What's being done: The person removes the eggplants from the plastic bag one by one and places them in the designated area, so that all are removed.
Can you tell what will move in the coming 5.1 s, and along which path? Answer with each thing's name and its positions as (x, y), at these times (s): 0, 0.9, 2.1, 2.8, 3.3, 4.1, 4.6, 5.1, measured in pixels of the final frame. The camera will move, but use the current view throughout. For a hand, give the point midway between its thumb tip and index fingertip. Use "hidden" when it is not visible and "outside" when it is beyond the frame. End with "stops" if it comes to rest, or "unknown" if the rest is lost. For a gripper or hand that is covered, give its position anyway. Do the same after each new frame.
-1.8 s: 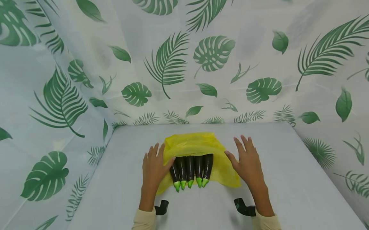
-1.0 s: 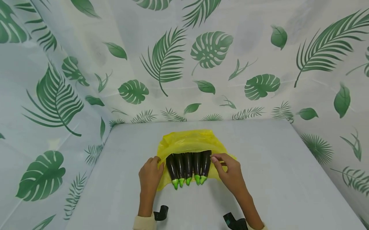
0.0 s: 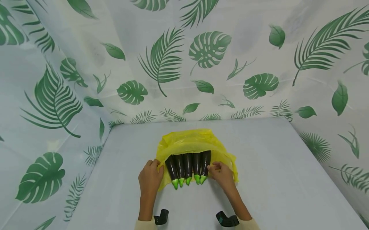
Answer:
dark purple eggplant: (205, 165) (205, 165) (207, 166) (205, 168) (205, 171) (201, 181) (199, 178) (211, 164)
right hand: (217, 165) (213, 163) (215, 162) (213, 164) (213, 168) (206, 176) (205, 172) (218, 160)

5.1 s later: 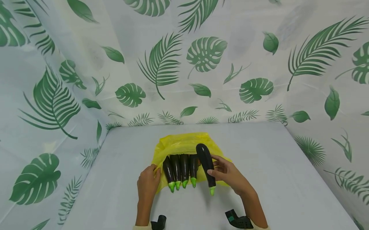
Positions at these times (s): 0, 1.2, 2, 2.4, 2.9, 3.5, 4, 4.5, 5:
dark purple eggplant: (207, 166) (251, 161) (240, 157) stops
right hand: (214, 162) (258, 159) (249, 156) (248, 155) (249, 155) (249, 155) (252, 154) (258, 150) (258, 141)

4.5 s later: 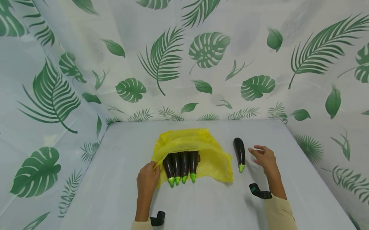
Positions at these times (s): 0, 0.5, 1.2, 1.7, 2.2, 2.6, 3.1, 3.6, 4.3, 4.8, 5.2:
right hand: (257, 148) (258, 139) (238, 141) (216, 161) (208, 166) (208, 164) (207, 164) (203, 163) stops

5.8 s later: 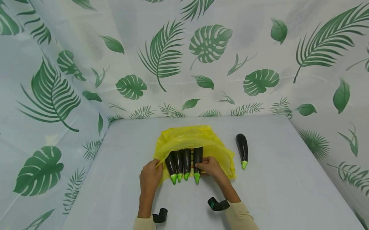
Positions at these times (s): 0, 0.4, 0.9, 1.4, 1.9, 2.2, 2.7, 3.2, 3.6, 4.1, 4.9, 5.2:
dark purple eggplant: (198, 164) (198, 165) (197, 169) (196, 176) (195, 173) (200, 162) (231, 144) (249, 144) (255, 146) (256, 149) (253, 150) (253, 150)
right hand: (205, 163) (204, 166) (204, 169) (203, 176) (204, 172) (210, 161) (238, 145) (256, 144) (261, 147) (263, 150) (260, 152) (260, 151)

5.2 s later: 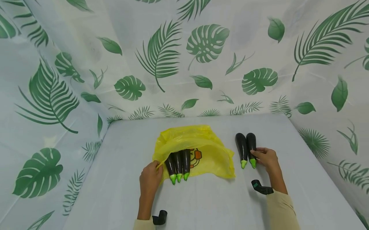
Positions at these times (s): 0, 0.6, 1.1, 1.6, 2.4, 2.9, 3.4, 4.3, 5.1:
right hand: (259, 151) (260, 151) (260, 151) (265, 149) (250, 133) (220, 144) (202, 162) (199, 160) (194, 160)

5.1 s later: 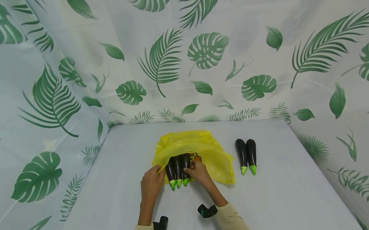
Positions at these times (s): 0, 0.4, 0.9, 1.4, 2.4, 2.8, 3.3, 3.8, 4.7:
dark purple eggplant: (186, 167) (186, 168) (186, 168) (189, 169) (193, 170) (194, 172) (194, 176) (192, 180) (198, 166)
right hand: (194, 165) (193, 169) (193, 169) (195, 166) (200, 171) (201, 173) (201, 176) (199, 179) (206, 165)

